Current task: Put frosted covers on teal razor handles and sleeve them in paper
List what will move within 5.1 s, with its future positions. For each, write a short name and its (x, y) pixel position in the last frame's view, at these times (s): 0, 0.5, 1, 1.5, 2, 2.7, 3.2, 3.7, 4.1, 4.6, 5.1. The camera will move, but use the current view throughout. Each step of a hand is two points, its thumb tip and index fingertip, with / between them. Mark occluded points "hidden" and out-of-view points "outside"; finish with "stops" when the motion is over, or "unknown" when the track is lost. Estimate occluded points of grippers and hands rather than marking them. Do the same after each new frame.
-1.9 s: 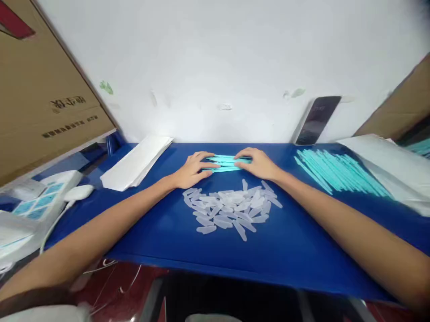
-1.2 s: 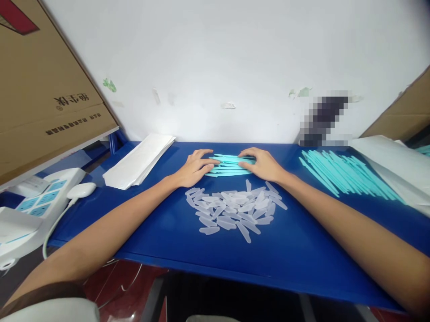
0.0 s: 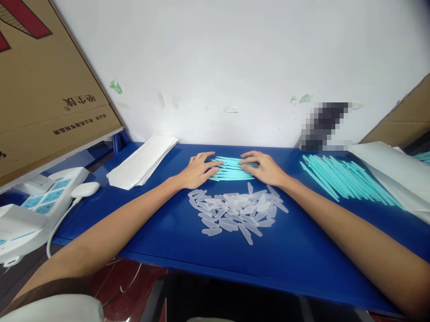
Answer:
teal razor handle: hidden hidden hidden hidden hidden (234, 159) (273, 160) (302, 168) hidden hidden hidden
left hand: (219, 169)/(224, 164) (219, 169)/(224, 167) (219, 170)/(223, 167) (219, 169)/(222, 162) (219, 167)/(220, 158) (218, 168)/(220, 162) (218, 167)/(220, 161) (216, 164)/(218, 156) (216, 181)/(220, 170) (209, 179)/(203, 182) (202, 183)/(199, 182)
right hand: (241, 166)/(237, 165) (243, 165)/(239, 165) (242, 168)/(238, 170) (242, 166)/(237, 167) (241, 164)/(237, 163) (243, 162)/(240, 167) (273, 174)/(275, 176) (301, 179)/(305, 186) (252, 164)/(268, 174) (254, 178)/(257, 181) (253, 178)/(254, 181)

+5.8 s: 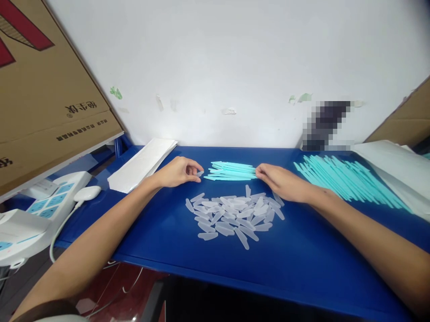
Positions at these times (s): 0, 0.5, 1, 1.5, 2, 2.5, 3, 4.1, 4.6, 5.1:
teal razor handle: (230, 178) (231, 178) (232, 178) (229, 179) (226, 188) stops
frosted razor cover: (200, 174) (205, 174) (211, 177) (211, 178) (205, 189) stops
frosted razor cover: hidden hidden hidden hidden (197, 198) (194, 188) (200, 170) (206, 179) (209, 181) (207, 183)
left hand: (204, 181)/(203, 174) (208, 180)/(207, 177) (214, 180)/(214, 180) (212, 176)/(212, 176) (206, 189)/(196, 191) (192, 190)/(190, 190) (197, 172)/(202, 171) (205, 180)/(207, 182) (212, 181)/(212, 184) (209, 182)/(209, 179)
right hand: (257, 174)/(262, 181) (256, 174)/(262, 180) (254, 175)/(258, 181) (248, 179)/(247, 181) (248, 180)/(246, 182) (249, 179)/(254, 184) (255, 174)/(263, 179) (252, 180)/(258, 183) (250, 179)/(254, 184) (254, 171)/(255, 176)

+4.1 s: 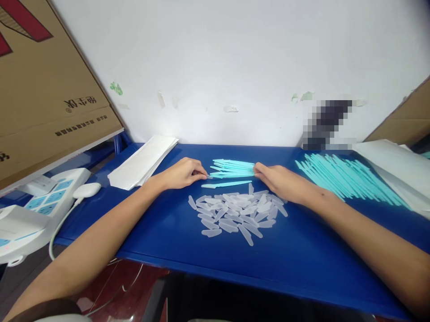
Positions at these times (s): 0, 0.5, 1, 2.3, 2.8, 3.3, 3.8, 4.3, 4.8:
teal razor handle: hidden hidden (233, 173) hidden (238, 170) (235, 168) (235, 163) (249, 152) (242, 166)
frosted razor cover: (251, 189) (251, 189) (251, 189) (251, 190) (231, 166) (203, 157) (223, 175) (230, 175) (216, 174)
left hand: (207, 177)/(209, 180) (215, 178)/(214, 182) (212, 179)/(212, 176) (245, 183)/(257, 188) (234, 167)/(235, 166) (206, 157)/(204, 155) (203, 158)/(202, 158) (226, 179)/(235, 174) (215, 175)/(214, 177)
right hand: (255, 177)/(261, 181) (253, 176)/(257, 181) (257, 169)/(258, 173) (262, 172)/(266, 176) (264, 166)/(266, 171) (260, 170)/(264, 174) (256, 171)/(261, 177) (269, 161)/(274, 167) (266, 166)/(271, 173)

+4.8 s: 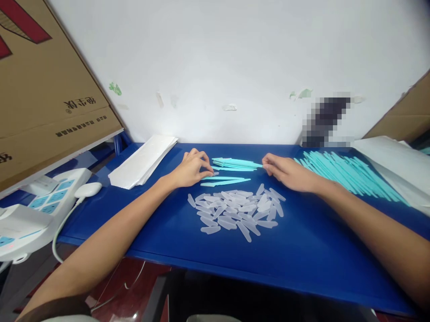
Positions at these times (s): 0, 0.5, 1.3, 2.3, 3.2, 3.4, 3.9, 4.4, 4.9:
teal razor handle: (240, 164) (237, 167) (234, 174) (230, 177) stops
frosted razor cover: hidden hidden hidden hidden (213, 160) (209, 164) (211, 171) (211, 165) (212, 166)
left hand: (213, 174)/(213, 175) (216, 173)/(214, 177) (208, 172)/(207, 174) (215, 174)/(215, 176) (211, 162)/(210, 162) (207, 165)/(207, 166) (210, 171)/(211, 172) (209, 166)/(208, 167) (210, 167)/(211, 168)
right hand: (264, 164)/(269, 170) (262, 167)/(266, 173) (256, 173)/(259, 179) (256, 170)/(252, 171) (258, 166)/(261, 171) (259, 165)/(263, 170) (256, 171)/(258, 175) stops

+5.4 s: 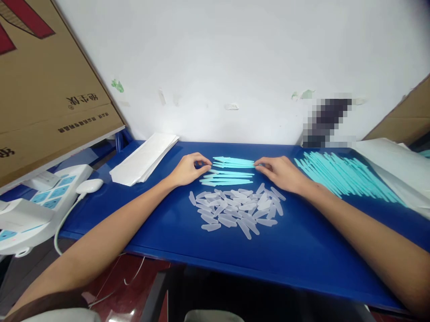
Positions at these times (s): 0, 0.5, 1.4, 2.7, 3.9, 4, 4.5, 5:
teal razor handle: (234, 165) (235, 165) (237, 160) (233, 170) stops
frosted razor cover: hidden (216, 190) (209, 158) (214, 169) stops
frosted razor cover: hidden hidden hidden hidden (207, 156) (208, 157) (207, 158) (215, 166)
left hand: (211, 167)/(212, 167) (218, 191)/(213, 191) (209, 160)/(210, 159) (213, 174)/(213, 174) (207, 154)/(204, 154) (209, 154)/(205, 156) (208, 153)/(204, 157) (215, 164)/(214, 167)
right hand: (257, 166)/(254, 167) (256, 169)/(254, 171) (261, 159)/(262, 165) (254, 170)/(253, 172) (257, 164)/(259, 168) (258, 164)/(259, 167) (257, 165)/(258, 168) (253, 167)/(254, 169)

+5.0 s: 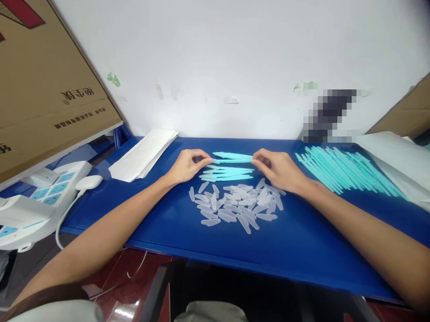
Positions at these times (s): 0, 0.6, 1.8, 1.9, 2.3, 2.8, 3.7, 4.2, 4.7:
teal razor handle: (234, 156) (236, 156) (241, 151) (241, 151) (239, 154) (237, 154) (238, 152) (239, 151) (236, 155)
frosted razor cover: hidden hidden (223, 156) (214, 153) (205, 153) (205, 151) (213, 154) (213, 153) (217, 154)
left hand: (214, 159)/(213, 163) (210, 162)/(213, 162) (224, 164)/(220, 163) (217, 159)/(209, 159) (209, 153)/(210, 150) (209, 153)/(208, 149) (211, 158)/(212, 157) (210, 156)/(211, 155) (215, 158)/(217, 157)
right hand: (253, 161)/(254, 164) (259, 158)/(256, 157) (266, 153)/(267, 157) (266, 153)/(267, 157) (263, 154)/(264, 158) (262, 153)/(262, 158) (265, 152)/(263, 155) (267, 151)/(265, 155) (260, 154)/(259, 158)

